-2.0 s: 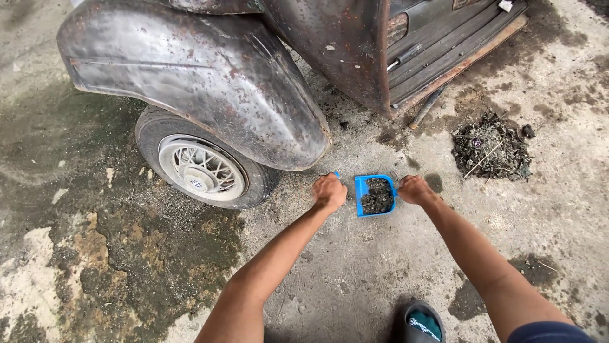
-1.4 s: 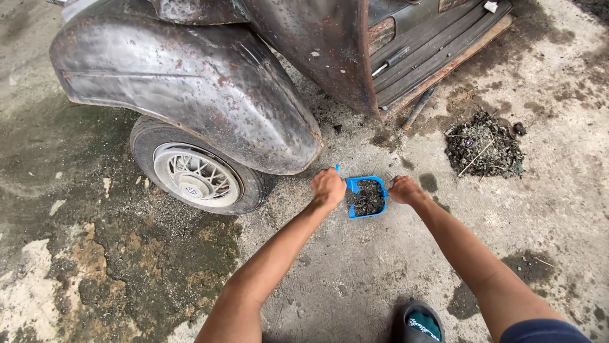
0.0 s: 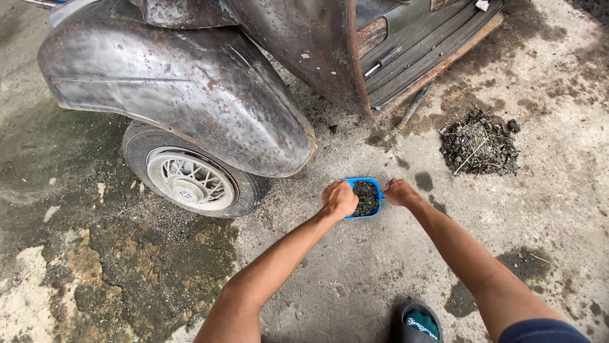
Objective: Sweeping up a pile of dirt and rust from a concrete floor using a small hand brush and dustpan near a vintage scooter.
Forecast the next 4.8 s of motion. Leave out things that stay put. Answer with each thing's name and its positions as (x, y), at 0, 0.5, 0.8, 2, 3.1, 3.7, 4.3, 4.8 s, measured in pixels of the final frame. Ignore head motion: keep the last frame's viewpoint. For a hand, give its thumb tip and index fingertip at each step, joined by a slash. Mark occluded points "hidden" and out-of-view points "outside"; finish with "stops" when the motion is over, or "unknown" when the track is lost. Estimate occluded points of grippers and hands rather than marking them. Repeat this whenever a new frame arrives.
small blue dustpan: (364, 197) (384, 193) (368, 196) (365, 197) (365, 196) (365, 192) (365, 196) (363, 192)
small blue hand brush: (344, 183) (331, 175) (346, 182) (349, 181) (338, 176) (336, 177) (339, 180) (345, 178)
left hand: (349, 198)/(348, 198) (336, 194)/(335, 192) (349, 197)/(347, 197) (352, 192)/(350, 192) (343, 187)/(339, 187) (331, 181)/(332, 183) (342, 195)/(340, 194) (338, 188)/(339, 189)
right hand: (386, 194)/(386, 194) (405, 186)/(405, 186) (391, 193)/(390, 194) (385, 195)/(389, 192) (388, 194)/(388, 195) (394, 189)/(391, 189) (388, 198)/(391, 197) (391, 198)/(392, 199)

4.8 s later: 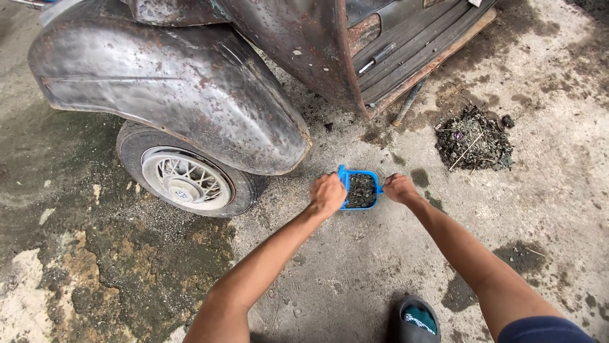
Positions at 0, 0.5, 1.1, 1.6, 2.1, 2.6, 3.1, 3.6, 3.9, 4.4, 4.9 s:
small blue dustpan: (361, 190) (368, 191) (363, 190) (371, 191) (356, 194) (361, 191) (347, 180) (362, 171) (406, 171) (513, 149) (520, 143)
small blue hand brush: (343, 176) (318, 178) (342, 175) (319, 179) (344, 186) (355, 185) (348, 166) (365, 155) (410, 154) (422, 140) (419, 141)
left hand: (336, 186)/(336, 187) (324, 193)/(324, 196) (336, 185)/(338, 186) (330, 194)/(328, 194) (339, 195)/(339, 195) (349, 193)/(346, 193) (345, 174)/(339, 178) (359, 162)/(353, 165) (401, 159)/(394, 159) (412, 153)/(409, 150) (410, 153)/(406, 151)
right hand: (388, 196)/(389, 196) (390, 189)/(390, 187) (393, 185)/(396, 186) (396, 190)/(399, 190) (381, 194)/(380, 195) (387, 190)/(386, 191) (370, 174)/(373, 178) (387, 168)/(388, 171) (434, 177)/(430, 179) (529, 177)/(525, 176) (525, 165)/(525, 169)

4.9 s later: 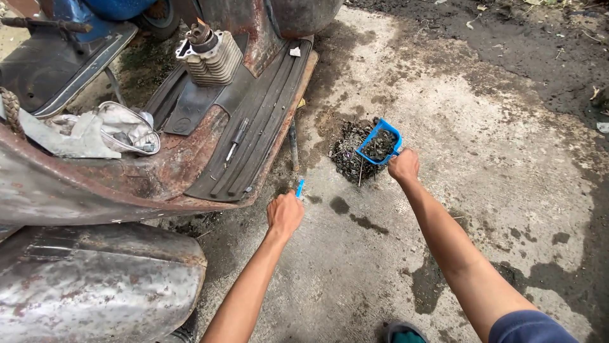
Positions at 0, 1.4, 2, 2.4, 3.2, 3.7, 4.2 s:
small blue dustpan: (380, 144) (399, 139) (395, 100) (388, 113) (378, 136) (390, 129) (391, 131)
small blue hand brush: (300, 189) (367, 90) (354, 84) (352, 90) (373, 113) (370, 115) (369, 117)
left hand: (297, 205)/(295, 202) (345, 84)/(349, 92) (324, 75)/(329, 83) (327, 82)/(331, 92) (356, 111)/(361, 120) (356, 117)/(359, 125) (359, 120)/(360, 125)
right hand: (393, 160)/(397, 161) (426, 136)/(425, 144) (428, 94)/(425, 100) (416, 107)/(411, 110) (397, 134)/(399, 138) (415, 132)/(413, 135) (416, 133)/(416, 138)

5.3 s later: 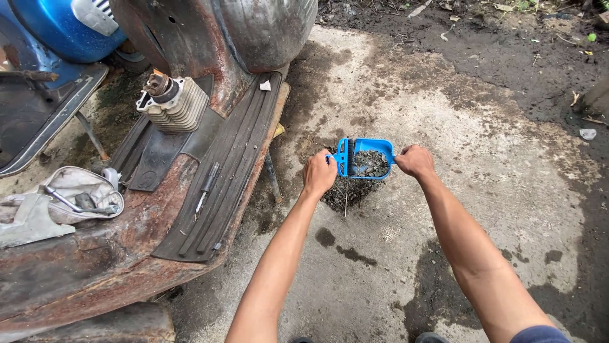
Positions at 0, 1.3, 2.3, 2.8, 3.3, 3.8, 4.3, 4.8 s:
small blue hand brush: (344, 157) (356, 159) (353, 155) (342, 155) (354, 157) (345, 151) (349, 152) (353, 147)

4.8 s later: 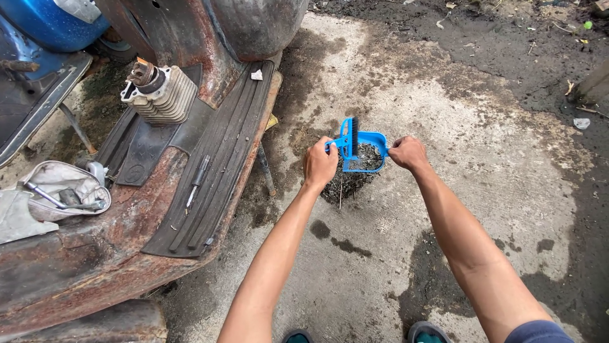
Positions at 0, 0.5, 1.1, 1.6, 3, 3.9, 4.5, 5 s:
small blue hand brush: (348, 139) (342, 145) (354, 138) (335, 140) (343, 150) (343, 151) (354, 152) (337, 149)
left hand: (333, 148)/(337, 152) (330, 152)/(335, 154) (338, 147)/(343, 150) (326, 150)/(328, 153) (327, 156)/(331, 159) (326, 156)/(331, 159) (336, 157)/(340, 158) (323, 155)/(326, 158)

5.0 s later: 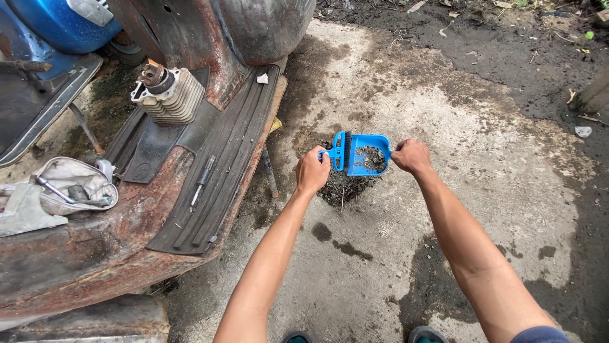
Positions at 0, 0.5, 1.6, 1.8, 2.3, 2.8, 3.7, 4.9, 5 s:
small blue hand brush: (341, 152) (338, 154) (345, 155) (357, 152) (339, 155) (365, 149) (343, 145) (353, 151) (354, 148)
left hand: (327, 158)/(330, 160) (325, 157)/(331, 162) (331, 160)/(336, 163) (336, 158)/(342, 160) (329, 160)/(331, 163) (346, 156)/(353, 159) (328, 154)/(333, 158) (341, 158)/(345, 160) (340, 157)/(344, 159)

